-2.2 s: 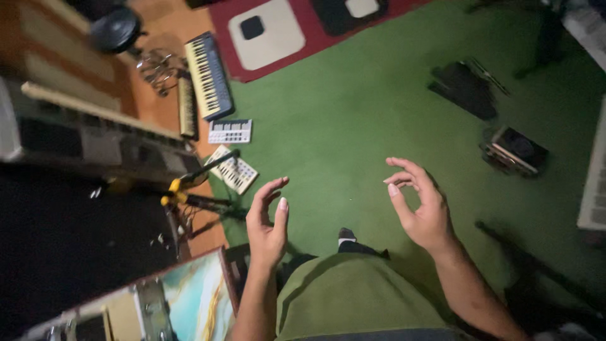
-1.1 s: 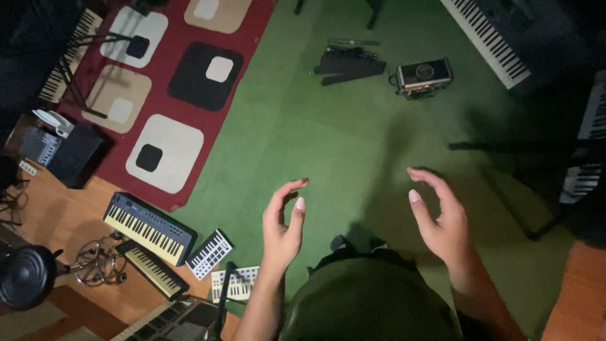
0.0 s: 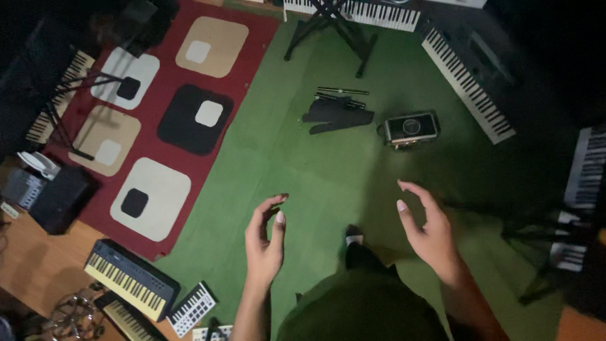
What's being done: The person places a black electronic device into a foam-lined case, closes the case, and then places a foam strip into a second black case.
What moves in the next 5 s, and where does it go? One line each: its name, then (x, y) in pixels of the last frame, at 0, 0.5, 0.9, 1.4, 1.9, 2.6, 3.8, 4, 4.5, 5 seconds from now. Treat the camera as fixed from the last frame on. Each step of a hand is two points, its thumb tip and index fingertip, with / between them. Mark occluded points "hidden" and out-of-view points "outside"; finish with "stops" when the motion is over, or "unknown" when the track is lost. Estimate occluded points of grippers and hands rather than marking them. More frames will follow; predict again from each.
left hand: (282, 215)/(281, 199) (298, 139)/(296, 129) (284, 63)/(286, 55) (279, 2)/outside outside outside (320, 80)/(318, 78) (318, 90)/(313, 89) (319, 107)/(319, 101) (318, 110)/(311, 111)
right hand: (399, 206)/(404, 183) (413, 130)/(417, 111) (389, 64)/(393, 54) (376, 12)/outside outside outside (363, 88)/(369, 84) (365, 101)/(371, 99) (371, 100)/(376, 100) (369, 110)/(371, 111)

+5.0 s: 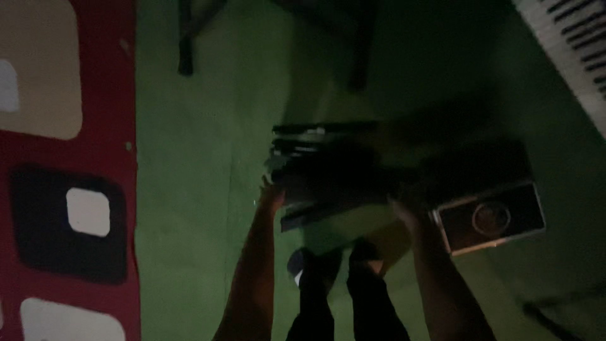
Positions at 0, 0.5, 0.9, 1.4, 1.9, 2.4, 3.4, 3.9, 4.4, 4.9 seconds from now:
long black foam strip: (345, 186) (342, 201) (331, 227) outside hidden hidden hidden hidden hidden hidden
left hand: (284, 184)/(271, 180) (283, 208)/(276, 200) (308, 252)/(308, 243) outside unknown
right hand: (391, 188)/(393, 182) (395, 210)/(392, 200) (414, 252)/(404, 239) outside unknown

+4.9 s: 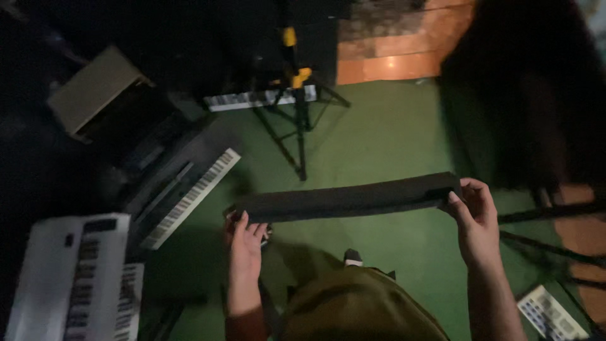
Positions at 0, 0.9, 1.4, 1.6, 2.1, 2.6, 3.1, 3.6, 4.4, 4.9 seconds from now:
long black foam strip: (347, 201) (474, 150) (488, 135) (490, 132) (533, 126) outside outside outside outside outside
left hand: (243, 217)/(243, 209) (376, 104)/(374, 100) (416, 61)/(417, 60) (424, 59)/(423, 58) (465, 53)/(464, 53) (548, 45)/(543, 45) (605, 30)/(604, 28) outside outside outside
right hand: (453, 194)/(456, 184) (580, 220)/(589, 215) (561, 225)/(570, 226) (556, 224)/(564, 227) (605, 217)/outside outside outside outside outside outside

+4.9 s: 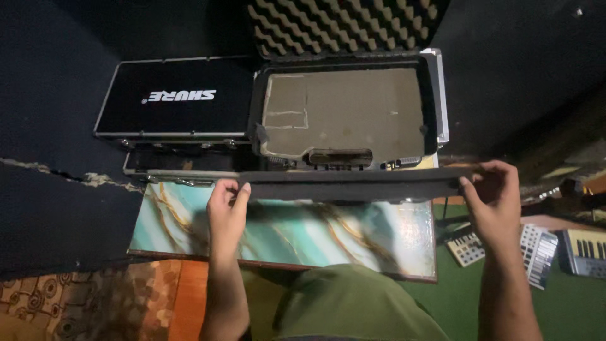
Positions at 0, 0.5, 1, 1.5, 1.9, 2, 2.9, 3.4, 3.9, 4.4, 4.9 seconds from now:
long black foam strip: (356, 185) (340, 154) (336, 94) (341, 69) (342, 74) (343, 73) (337, 72) (338, 72) stops
left hand: (247, 187)/(240, 190) (244, 150)/(247, 144) (268, 105)/(256, 91) (272, 84)/(268, 69) (274, 88)/(269, 73) (270, 91)/(266, 73) (283, 91)/(273, 60) (280, 86)/(274, 58) (312, 100)/(313, 87) (313, 100)/(314, 85) (326, 103)/(331, 83)
right hand: (464, 183)/(483, 166) (442, 158)/(441, 152) (413, 113)/(419, 90) (418, 73)/(417, 62) (419, 79)/(421, 64) (415, 79)/(422, 62) (407, 90)/(401, 58) (405, 88)/(404, 53) (401, 89)/(391, 75) (385, 104)/(385, 83) (369, 113)/(364, 85)

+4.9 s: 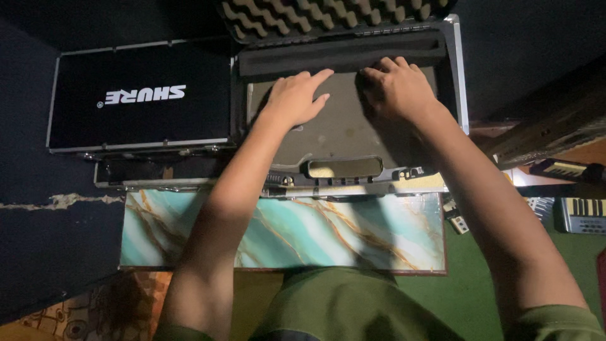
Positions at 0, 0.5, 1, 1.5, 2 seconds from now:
left hand: (324, 98)/(328, 71) (285, 86)/(275, 87) (293, 118)/(285, 111) (316, 237)/(313, 219) (308, 249)/(302, 248)
right hand: (375, 103)/(368, 68) (408, 86)/(414, 63) (416, 124)/(414, 109) (458, 238)/(460, 221) (446, 277)/(461, 296)

